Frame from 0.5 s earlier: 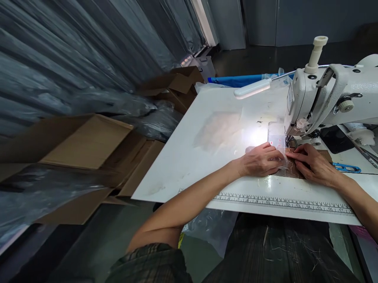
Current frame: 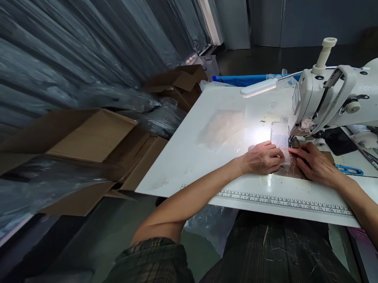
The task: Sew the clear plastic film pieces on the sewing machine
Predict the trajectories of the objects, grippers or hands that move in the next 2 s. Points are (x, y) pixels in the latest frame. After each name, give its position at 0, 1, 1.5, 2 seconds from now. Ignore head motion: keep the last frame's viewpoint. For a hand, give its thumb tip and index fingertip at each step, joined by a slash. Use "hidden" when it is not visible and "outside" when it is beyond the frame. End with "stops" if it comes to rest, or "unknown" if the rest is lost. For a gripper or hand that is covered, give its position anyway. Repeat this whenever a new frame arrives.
right hand: (297, 158)/(286, 150) (296, 162)/(284, 152) (298, 164)/(285, 162) (294, 169)/(283, 168)

